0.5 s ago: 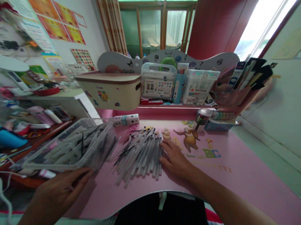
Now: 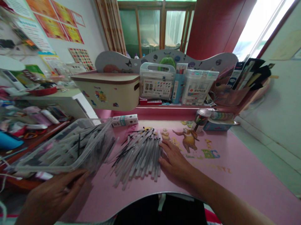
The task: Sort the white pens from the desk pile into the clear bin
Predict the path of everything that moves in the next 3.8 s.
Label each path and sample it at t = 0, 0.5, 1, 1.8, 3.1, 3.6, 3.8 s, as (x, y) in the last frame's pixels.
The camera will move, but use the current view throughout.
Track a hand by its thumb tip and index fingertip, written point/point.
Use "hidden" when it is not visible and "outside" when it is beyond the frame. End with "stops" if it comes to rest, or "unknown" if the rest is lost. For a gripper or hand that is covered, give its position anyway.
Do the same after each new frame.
translucent white pen: hidden hidden (162, 143) (161, 147) (157, 147) stops
right hand: (162, 159)/(158, 145) (163, 155)/(159, 145) (168, 151)/(164, 148) (163, 159)/(165, 159) (162, 154)/(158, 157) (162, 156)/(161, 165) (163, 154)/(162, 162)

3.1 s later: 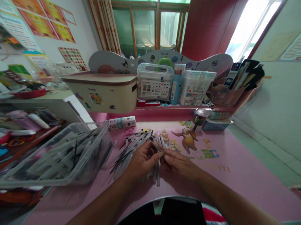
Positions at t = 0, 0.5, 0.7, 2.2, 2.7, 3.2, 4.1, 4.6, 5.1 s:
translucent white pen: (159, 151) (157, 151) (157, 150) (148, 167) (153, 143) (153, 144) (153, 143) (153, 142) (139, 138)
left hand: (163, 154)/(162, 150) (162, 149)/(162, 153) (162, 148)/(162, 151) (162, 156)/(162, 156) (154, 141)/(157, 143) (155, 140)/(158, 143) (155, 140)/(157, 143) (153, 139)/(155, 141) (137, 131)/(142, 132)
right hand: (163, 157)/(158, 161) (162, 159)/(162, 168) (164, 158)/(163, 165) (166, 149)/(173, 161) (168, 145)/(173, 151) (168, 144)/(171, 152) (167, 149)/(169, 148) (168, 149)/(171, 147) (167, 148)/(171, 152)

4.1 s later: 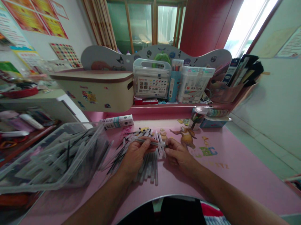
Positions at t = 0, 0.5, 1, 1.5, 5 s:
translucent white pen: (150, 142) (150, 141) (136, 138) (150, 149) hidden
left hand: (153, 139)/(155, 142) (150, 138)/(153, 140) (134, 131)/(140, 131) (157, 142)/(158, 146) unknown
right hand: (165, 148)/(168, 147) (166, 148)/(169, 146) (166, 146)/(169, 150) (160, 158)/(162, 154) (156, 172)/(156, 168)

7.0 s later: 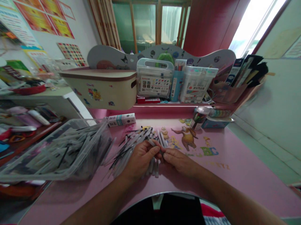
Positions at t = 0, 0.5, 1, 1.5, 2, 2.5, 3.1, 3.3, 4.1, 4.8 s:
translucent white pen: (157, 148) (156, 148) (155, 144) (153, 142) (147, 161) (149, 165) (151, 142) stops
left hand: (160, 147)/(160, 148) (161, 147)/(161, 148) (160, 143)/(159, 145) (153, 137)/(152, 139) (158, 143)/(159, 141) (163, 153)/(162, 152) (154, 138)/(158, 140) (153, 137)/(156, 140) (155, 137)/(157, 142) (152, 136)/(155, 140)

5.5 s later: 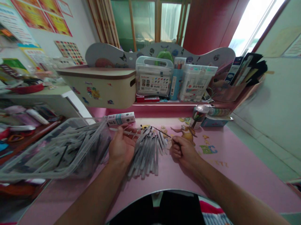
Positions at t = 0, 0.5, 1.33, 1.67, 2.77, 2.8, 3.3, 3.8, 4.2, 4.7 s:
translucent white pen: (128, 132) (150, 151) (156, 158) (156, 156) (54, 120) (54, 120) hidden hidden hidden hidden
translucent white pen: hidden hidden hidden hidden hidden hidden (157, 155) (157, 151) (160, 146) (160, 147)
left hand: (124, 125)/(127, 126) (148, 132)/(150, 140) (158, 144)/(163, 141) (158, 143)/(162, 139) (71, 124)/(72, 125) (71, 124)/(72, 125) unknown
right hand: (172, 138)/(175, 143) (168, 150)/(166, 143) (168, 149)/(160, 143) (168, 155)/(158, 139) (167, 151)/(161, 146) (167, 151)/(160, 146) (161, 163)/(155, 165) (158, 167)/(159, 166) (166, 154)/(162, 147) (164, 156)/(158, 151)

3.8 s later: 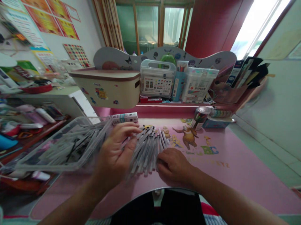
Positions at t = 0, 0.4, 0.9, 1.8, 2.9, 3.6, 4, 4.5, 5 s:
translucent white pen: (159, 150) (162, 145) (162, 146) (159, 142) (159, 142) (152, 157) (152, 156) (155, 138) (156, 138)
left hand: (136, 138)/(132, 131) (160, 141)/(157, 129) (165, 142)/(164, 138) (163, 139)/(161, 141) (164, 139)/(162, 141) (162, 140)/(160, 136) (164, 146)/(165, 147) (157, 134)/(159, 136) (155, 134)/(158, 136)
right hand: (159, 165)/(161, 165) (168, 154)/(164, 147) (166, 155)/(160, 150) (162, 148)/(155, 147) (163, 147)/(158, 150) (171, 143)/(171, 142) (170, 139)/(175, 149) (170, 140)/(173, 141) (169, 142)/(171, 140)

